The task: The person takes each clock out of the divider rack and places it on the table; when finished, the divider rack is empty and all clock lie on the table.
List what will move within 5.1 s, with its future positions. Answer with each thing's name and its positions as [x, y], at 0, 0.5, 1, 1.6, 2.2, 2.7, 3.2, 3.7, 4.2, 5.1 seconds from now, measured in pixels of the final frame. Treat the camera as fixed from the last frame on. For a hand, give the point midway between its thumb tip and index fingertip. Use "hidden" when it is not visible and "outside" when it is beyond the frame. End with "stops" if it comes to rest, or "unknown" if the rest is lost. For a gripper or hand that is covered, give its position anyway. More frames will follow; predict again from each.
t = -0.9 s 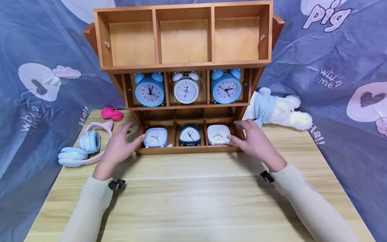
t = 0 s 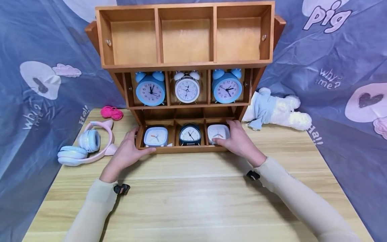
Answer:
white square alarm clock: [218, 134] [218, 133] [218, 133] [218, 133] [218, 132] [218, 131] [223, 129] [231, 130] [244, 133] [260, 134]
right hand: [225, 129] [221, 130] [222, 132] [222, 131] [222, 131] [223, 130] [229, 128] [237, 129] [251, 132] [267, 133]

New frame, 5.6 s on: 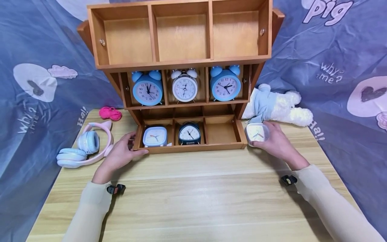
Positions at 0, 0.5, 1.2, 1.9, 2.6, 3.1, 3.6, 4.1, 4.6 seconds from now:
right hand: [264, 132] [264, 133] [266, 132] [261, 128] [222, 128] [201, 131] [191, 130] [189, 131] [187, 133]

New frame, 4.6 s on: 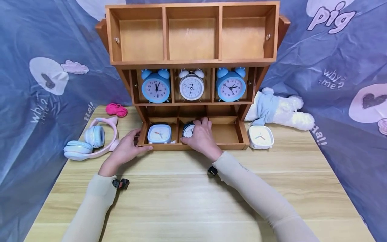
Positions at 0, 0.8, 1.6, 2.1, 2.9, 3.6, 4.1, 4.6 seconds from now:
dark green alarm clock: [191, 131] [191, 131] [191, 129] [196, 127] [210, 130] [228, 134] [241, 137] [251, 137]
right hand: [191, 132] [191, 132] [192, 130] [196, 128] [210, 129] [229, 134] [241, 137] [253, 136]

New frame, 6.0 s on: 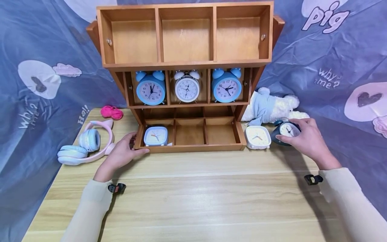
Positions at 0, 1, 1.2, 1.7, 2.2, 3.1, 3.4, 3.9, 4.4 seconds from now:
right hand: [290, 129] [286, 133] [287, 133] [288, 132] [282, 126] [221, 133] [190, 135] [163, 130] [154, 131]

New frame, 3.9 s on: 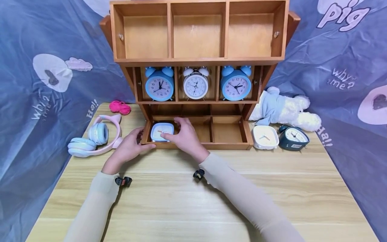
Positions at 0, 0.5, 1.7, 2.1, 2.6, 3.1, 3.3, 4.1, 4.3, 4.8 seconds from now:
light blue square alarm clock: [162, 132] [161, 132] [160, 132] [160, 131] [159, 129] [160, 127] [160, 127] [159, 130] [159, 133] [158, 141]
right hand: [170, 126] [161, 127] [160, 132] [160, 131] [159, 129] [160, 128] [161, 126] [161, 128] [161, 131] [160, 139]

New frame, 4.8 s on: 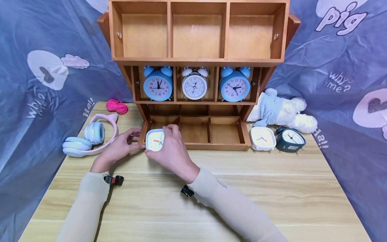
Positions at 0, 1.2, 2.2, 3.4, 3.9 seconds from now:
light blue square alarm clock: [156, 141] [156, 160] [155, 162] stops
right hand: [158, 139] [156, 159] [155, 160] [177, 136] [217, 101]

